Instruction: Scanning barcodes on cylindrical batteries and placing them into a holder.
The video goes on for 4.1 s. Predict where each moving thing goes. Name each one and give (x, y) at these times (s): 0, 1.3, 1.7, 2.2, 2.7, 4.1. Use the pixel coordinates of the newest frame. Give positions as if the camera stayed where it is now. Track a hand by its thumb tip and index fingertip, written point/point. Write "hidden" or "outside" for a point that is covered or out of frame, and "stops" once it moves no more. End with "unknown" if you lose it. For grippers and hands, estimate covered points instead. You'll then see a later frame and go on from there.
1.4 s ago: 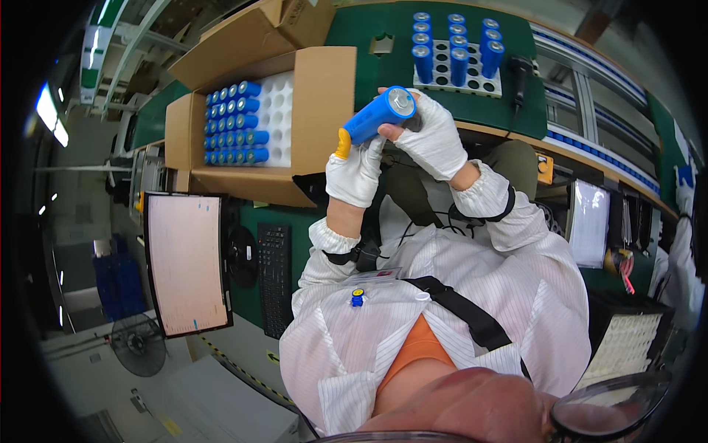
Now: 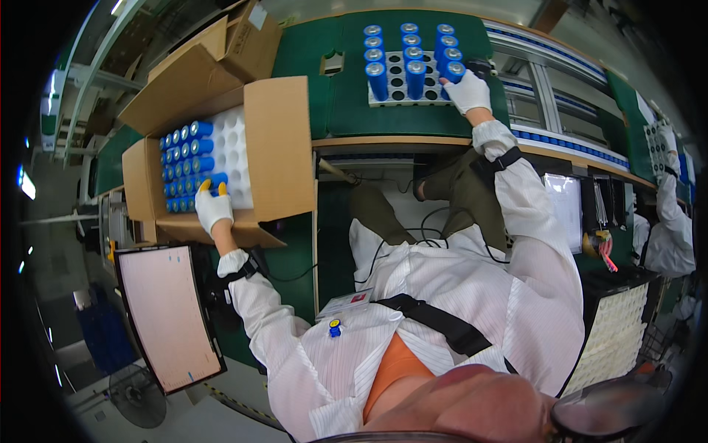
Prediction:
black handheld barcode scanner: (480, 71) (484, 100) (482, 100) (438, 129) (409, 170) (463, 119)
blue cylindrical battery: (216, 179) (216, 179) (216, 180) (215, 158) (330, 87) (392, 43)
left hand: (221, 185)/(208, 182) (219, 180)/(204, 167) (223, 177)/(205, 171) (186, 140)/(206, 137) (326, 47)/(336, 60) (397, 43)/(388, 28)
right hand: (441, 78)/(461, 78) (487, 99)/(473, 89) (480, 108)/(473, 94) (431, 145)/(432, 137) (415, 179)/(413, 158) (449, 139)/(445, 128)

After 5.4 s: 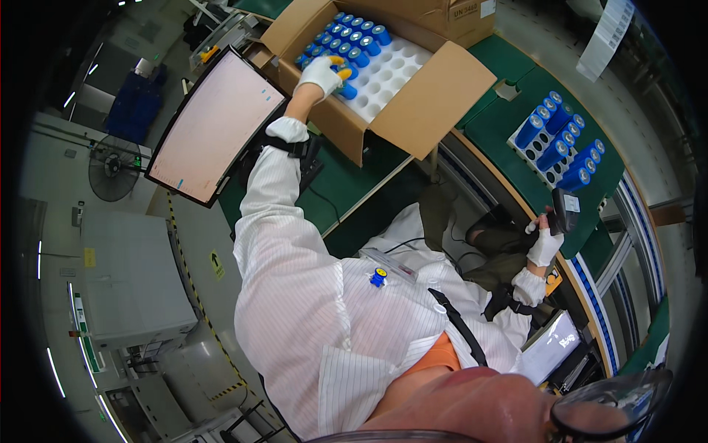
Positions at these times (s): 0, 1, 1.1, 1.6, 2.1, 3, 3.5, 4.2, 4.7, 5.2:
black handheld barcode scanner: (562, 213) (557, 212) (558, 210) (554, 212) (503, 194) (568, 238) stops
blue cylindrical battery: (346, 91) (338, 82) (327, 75) (388, 60) (474, 96) (557, 117) (552, 124) stops
left hand: (353, 73)/(344, 61) (331, 70)/(322, 65) (311, 60)/(319, 57) (375, 36)/(394, 45) (482, 63)/(491, 85) (563, 124)/(563, 102) (553, 126)/(552, 106) (544, 124)/(541, 102) (388, 32)/(378, 24) (387, 38)/(375, 26)
right hand: (543, 214)/(547, 206) (539, 214)/(544, 206) (540, 213)/(544, 204) (534, 214)/(538, 205) (478, 214)/(485, 201) (551, 236)/(554, 227) stops

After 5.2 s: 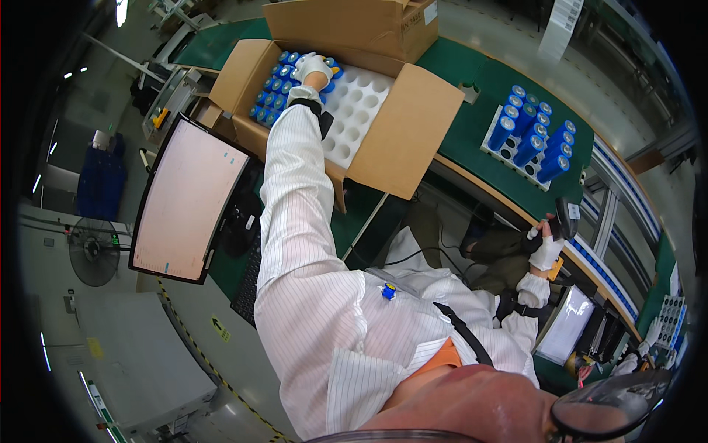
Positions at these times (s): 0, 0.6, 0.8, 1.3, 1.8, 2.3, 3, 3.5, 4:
black handheld barcode scanner: (563, 220) (560, 216) (553, 213) (510, 212) (519, 204) (556, 206) stops
blue cylindrical battery: (333, 69) (332, 73) (364, 71) (485, 119) (514, 126) (519, 127) stops
left hand: (336, 69)/(321, 59) (311, 56)/(320, 57) (348, 44)/(359, 53) (492, 88)/(497, 104) (525, 106)/(523, 114) (522, 123)/(519, 101) (524, 127)/(516, 111) (517, 128)/(511, 111) (381, 63)/(373, 49)
right hand: (545, 222)/(548, 214) (542, 219)/(544, 212) (534, 219)/(535, 211) (506, 227)/(518, 214) (513, 221)/(522, 210) (551, 207)/(544, 198) stops

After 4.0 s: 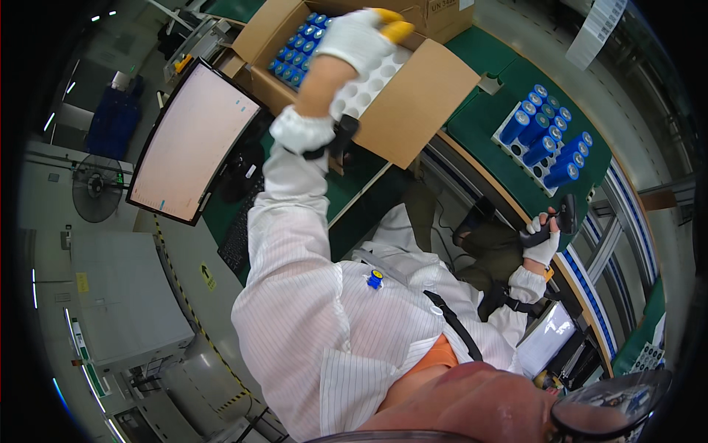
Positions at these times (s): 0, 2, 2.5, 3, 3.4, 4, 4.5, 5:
black handheld barcode scanner: (562, 217) (504, 204) (527, 211) (556, 226) stops
blue cylindrical battery: hidden (417, 59) (518, 126) (526, 135) stops
left hand: (400, 32)/(396, 18) (423, 29)/(431, 47) (539, 108)/(533, 119) (530, 138)/(533, 115) (526, 143)/(527, 121) stops
right hand: (553, 220)/(551, 209) (491, 211)/(501, 200) (511, 219)/(520, 213) (540, 223)/(542, 216) stops

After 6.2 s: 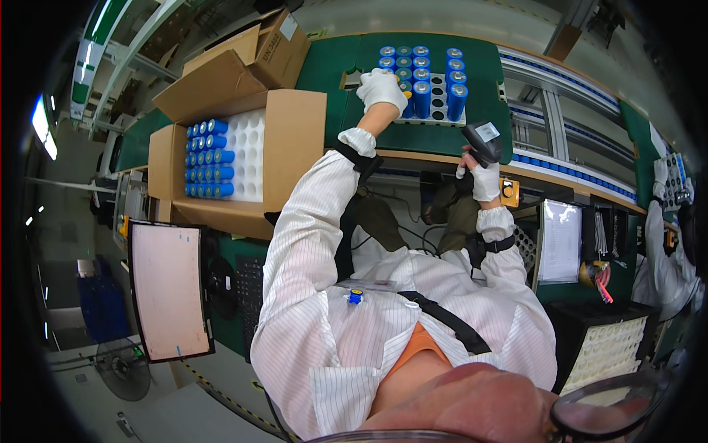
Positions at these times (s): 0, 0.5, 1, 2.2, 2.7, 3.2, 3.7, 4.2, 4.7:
black handheld barcode scanner: (481, 145) (494, 142) (492, 142) (481, 136) (389, 194) (468, 147) (486, 145) stops
blue cylindrical battery: (223, 156) (223, 156) (227, 169) (219, 157) (298, 127) (392, 85) (437, 48) (437, 65) (437, 65)
left hand: (405, 95)/(392, 82) (381, 119)/(363, 92) (225, 153)/(212, 148) (199, 152)/(209, 147) (289, 92)/(301, 103) (398, 51)/(399, 57) (445, 48)/(433, 30) (440, 65)/(433, 51) (436, 64)/(430, 53)
right hand: (465, 156)/(465, 147) (475, 152)/(474, 145) (474, 153)/(473, 146) (464, 150)/(462, 143) (394, 205)/(392, 190) (453, 162)/(451, 158) (472, 155)/(469, 149) stops

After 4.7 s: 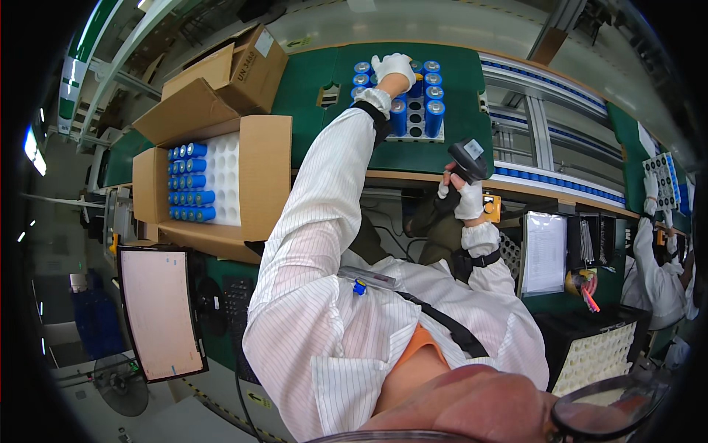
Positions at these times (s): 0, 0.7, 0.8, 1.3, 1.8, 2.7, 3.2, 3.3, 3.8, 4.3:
black handheld barcode scanner: (467, 163) (473, 157) (473, 155) (473, 157) (469, 161) (418, 172) (390, 182) (423, 176) (468, 170) (468, 172)
blue cylindrical battery: (205, 197) (208, 194) (208, 194) (210, 192) (207, 191) (208, 173) (338, 110) (364, 105) (417, 83) (415, 90)
left hand: (415, 76)/(408, 65) (322, 88)/(303, 73) (231, 126)/(217, 108) (216, 197)/(203, 185) (210, 193)/(197, 187) (191, 162)/(201, 159) (333, 79)/(337, 83) (366, 72)/(364, 73) (425, 77)/(416, 59) (419, 89)/(408, 72)
right hand: (452, 175)/(449, 167) (455, 171)/(453, 163) (455, 171)/(453, 161) (454, 170)/(454, 161) (449, 173)/(448, 164) (405, 197)/(406, 183) (392, 211)/(389, 194) (412, 197)/(415, 187) (451, 182)/(450, 174) (450, 186)/(449, 176)

